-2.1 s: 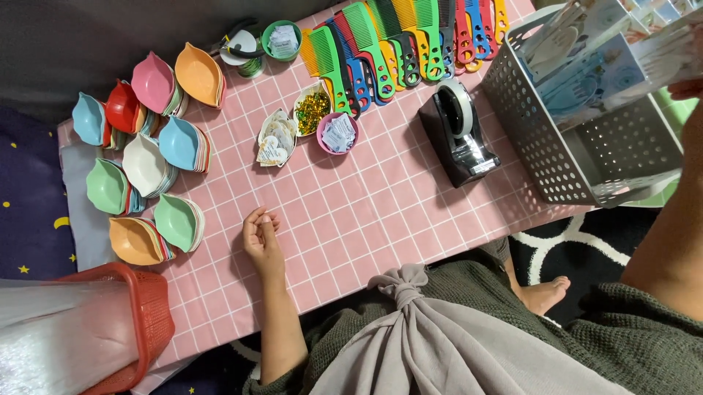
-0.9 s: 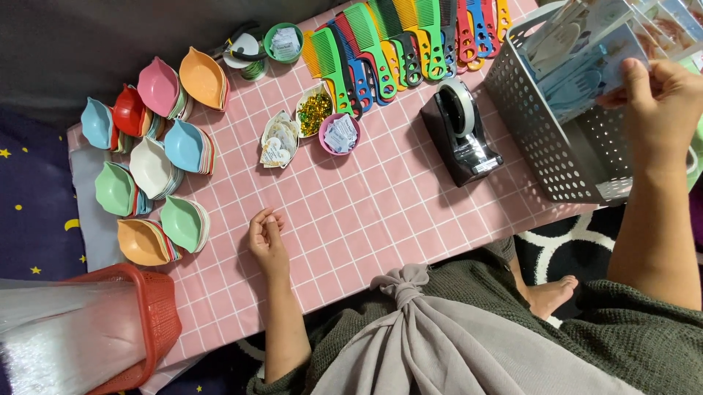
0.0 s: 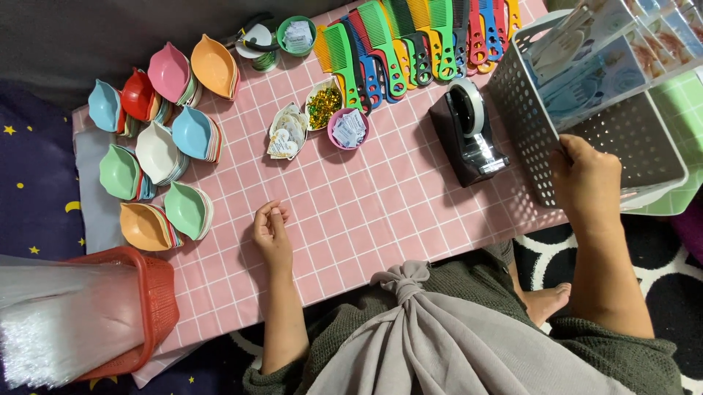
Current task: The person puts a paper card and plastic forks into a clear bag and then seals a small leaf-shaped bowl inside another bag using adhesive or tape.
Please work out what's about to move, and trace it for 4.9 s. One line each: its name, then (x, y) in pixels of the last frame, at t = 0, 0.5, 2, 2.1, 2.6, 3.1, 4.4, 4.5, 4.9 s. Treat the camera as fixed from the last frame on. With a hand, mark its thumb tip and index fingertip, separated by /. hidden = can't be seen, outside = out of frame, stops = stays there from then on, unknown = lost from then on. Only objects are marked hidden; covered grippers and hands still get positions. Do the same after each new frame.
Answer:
gray perforated basket: (590, 129) (572, 130) (547, 134) stops
red basket of clear plastic bags: (115, 312) (115, 312) (115, 312) (115, 312) (111, 310) (136, 317) stops
left hand: (273, 211)/(278, 204) (274, 218)/(274, 207) (115, 311)/(98, 317) (117, 311)/(96, 315) (137, 318)/(137, 319) (158, 332)/(161, 332) (216, 259)/(214, 258) stops
right hand: (562, 154)/(554, 145) (546, 163)/(542, 160) (408, 179)/(408, 177) (408, 179)/(408, 178) (406, 180)/(407, 178) (408, 180)/(407, 178) (293, 124)/(293, 122) (256, 125)/(257, 125) (211, 130)/(208, 115)

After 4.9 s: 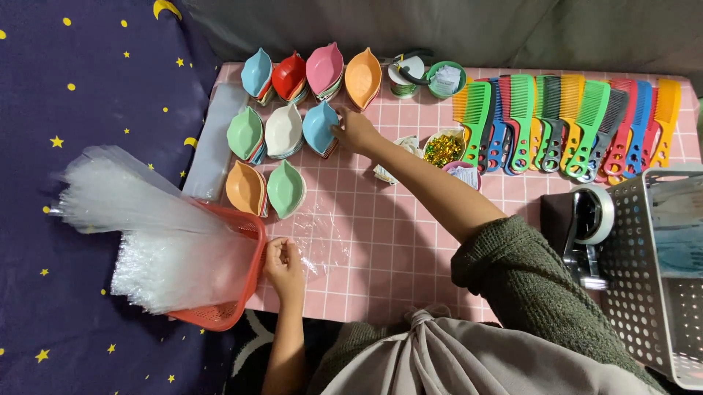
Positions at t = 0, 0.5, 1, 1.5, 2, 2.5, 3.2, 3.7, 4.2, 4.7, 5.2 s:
blue leaf-shaped bowl: (321, 127) (332, 128) (403, 205) (422, 222) (426, 227) stops
stack of leaf bowls with pink one uppermost: (324, 136) (329, 137) (395, 210) (419, 227) stops
small clear plastic bag: (316, 239) (317, 239) (316, 241) (330, 192) (343, 176) (340, 169) (349, 168) stops
white leaf bowl of paper cards: (395, 160) (395, 160) (395, 160) (395, 160) (395, 160) (394, 164) (394, 133) stops
leaf bowl of gold twist ties: (444, 149) (444, 149) (444, 149) (444, 149) (444, 149) (444, 149) (444, 149) (436, 149) (434, 132) (443, 128) (443, 128)
left hand: (291, 241)/(290, 241) (290, 241)/(290, 240) (293, 245)/(290, 241) (332, 181)/(329, 178) (338, 160)/(339, 158) stops
right hand: (332, 127)/(334, 112) (344, 124)/(338, 107) (419, 199)/(409, 181) (440, 219)/(436, 199) (454, 191)/(465, 173) (412, 186)/(395, 142) (412, 159)/(408, 109) (422, 173)/(435, 124) (405, 156)/(422, 115) (377, 149)/(375, 140) (408, 132)/(406, 122)

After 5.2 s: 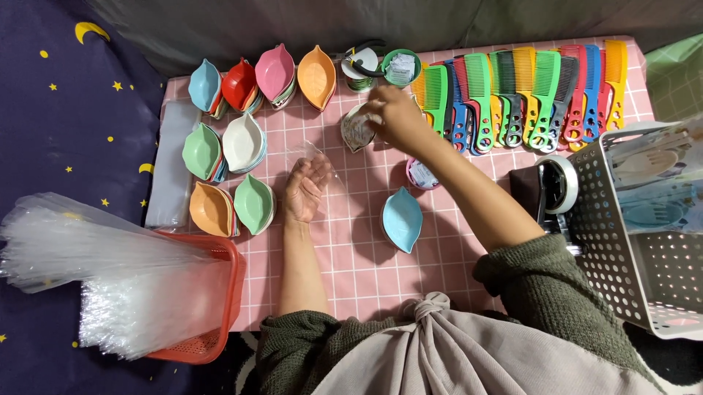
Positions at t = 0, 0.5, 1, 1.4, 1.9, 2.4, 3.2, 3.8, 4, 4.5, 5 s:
blue leaf-shaped bowl: (402, 219) (402, 219) (402, 219) (402, 219) (402, 219) (402, 219) (388, 110) (350, 133) (345, 137) (345, 161) (344, 169)
small clear plastic bag: (314, 168) (309, 159) (316, 153) (330, 183) (341, 190) (346, 191) (352, 192) (350, 189) stops
round pink cup of paper labels: (423, 172) (425, 172) (410, 153) stops
left hand: (306, 165)/(308, 163) (310, 165)/(310, 165) (314, 155)/(316, 149) (315, 163)/(320, 161) (322, 162)/(326, 164) (328, 163)/(330, 165) (349, 168)/(346, 169) (334, 161)/(337, 161) (335, 163)/(331, 162) (329, 166)/(333, 157) (335, 174)/(333, 170)
right hand: (370, 126)/(367, 116) (445, 161)/(444, 164) (430, 144)/(429, 147) (431, 136)/(434, 128) (386, 128)/(389, 128) (402, 193)/(400, 187) (428, 100)/(425, 100) (358, 105)/(360, 111) (356, 108)/(355, 109) (347, 132)/(345, 133) (352, 136)/(350, 132)

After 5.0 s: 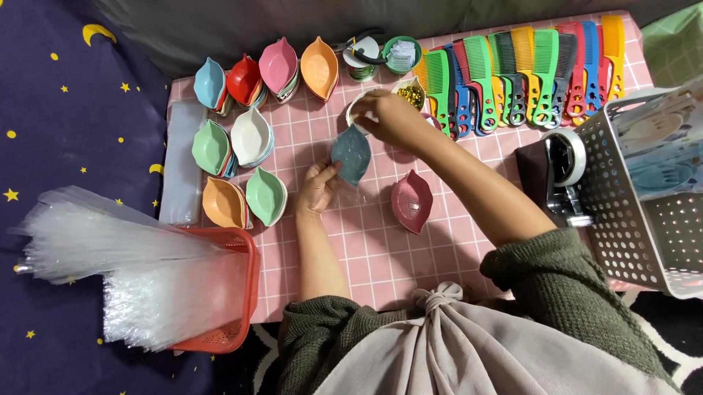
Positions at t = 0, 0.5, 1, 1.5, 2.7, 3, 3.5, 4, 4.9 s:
blue leaf-shaped bowl: (351, 155) (352, 152) (354, 153) (359, 156) (348, 146) (342, 143) (346, 152) stops
stack of leaf bowls with pink one uppermost: (412, 201) (412, 201) (412, 201) (412, 201) (415, 191) (418, 182) stops
left hand: (343, 159)/(341, 156) (341, 156)/(339, 157) (343, 158)/(344, 154) (348, 159)/(348, 154) (324, 144)/(343, 138) (317, 142)/(335, 139) (322, 147)/(339, 143) (324, 146)/(341, 143) (330, 149)/(343, 142)
right hand: (358, 120)/(356, 116) (414, 250)/(440, 191) (411, 245)/(439, 195) (410, 247)/(437, 197) (423, 217)/(422, 202) (432, 204)/(435, 201) (398, 118)/(402, 115) (379, 120)/(387, 111) (386, 109)/(384, 110)

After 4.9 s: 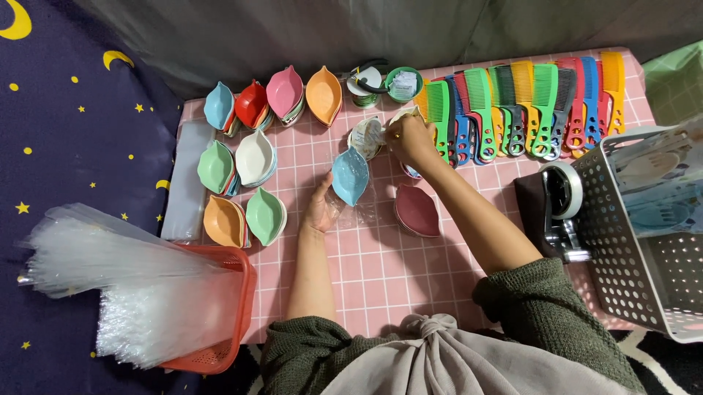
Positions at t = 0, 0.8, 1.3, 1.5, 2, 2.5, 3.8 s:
blue leaf-shaped bowl: (350, 176) (352, 180) (349, 183) (350, 182) (350, 194) (351, 193) (411, 187)
small clear plastic bag: (355, 192) (354, 191) (353, 192) (352, 191) (350, 192) (350, 189) (410, 179)
heart-shaped paper card: (376, 132) (348, 146) (348, 173) (349, 182) (348, 199) (349, 196) (411, 197)
left hand: (331, 173)/(344, 165) (332, 176)/(344, 169) (338, 171)/(346, 171) (333, 173)/(344, 171) (331, 173)/(346, 164) (330, 179)/(341, 160) (369, 156)/(371, 152)
right hand: (388, 135)/(385, 136) (355, 134)/(348, 134) (348, 154)/(349, 155) (351, 157)/(351, 156) (345, 162)/(346, 161) (362, 166)/(358, 138) (444, 132)/(449, 139)

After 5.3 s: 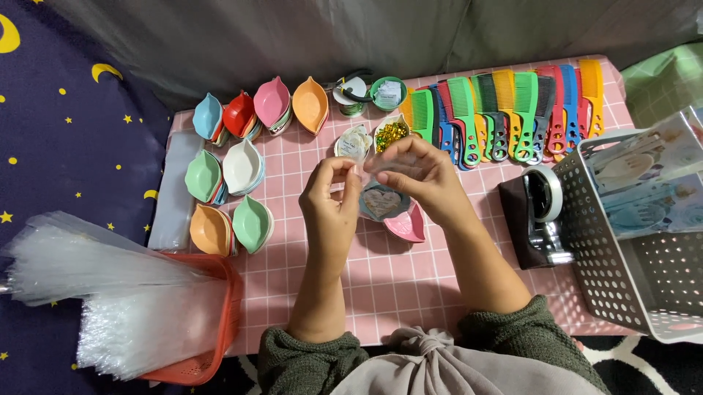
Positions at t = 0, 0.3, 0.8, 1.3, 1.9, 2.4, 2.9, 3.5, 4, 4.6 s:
right hand: (370, 178)/(379, 160) (391, 166)/(390, 157) (397, 155)/(398, 147) (398, 161)/(398, 163) (396, 159)/(393, 157) (387, 160)/(381, 156) (391, 161)/(385, 157) (386, 164)/(386, 153) (367, 170)/(368, 161) (368, 168)/(364, 162)

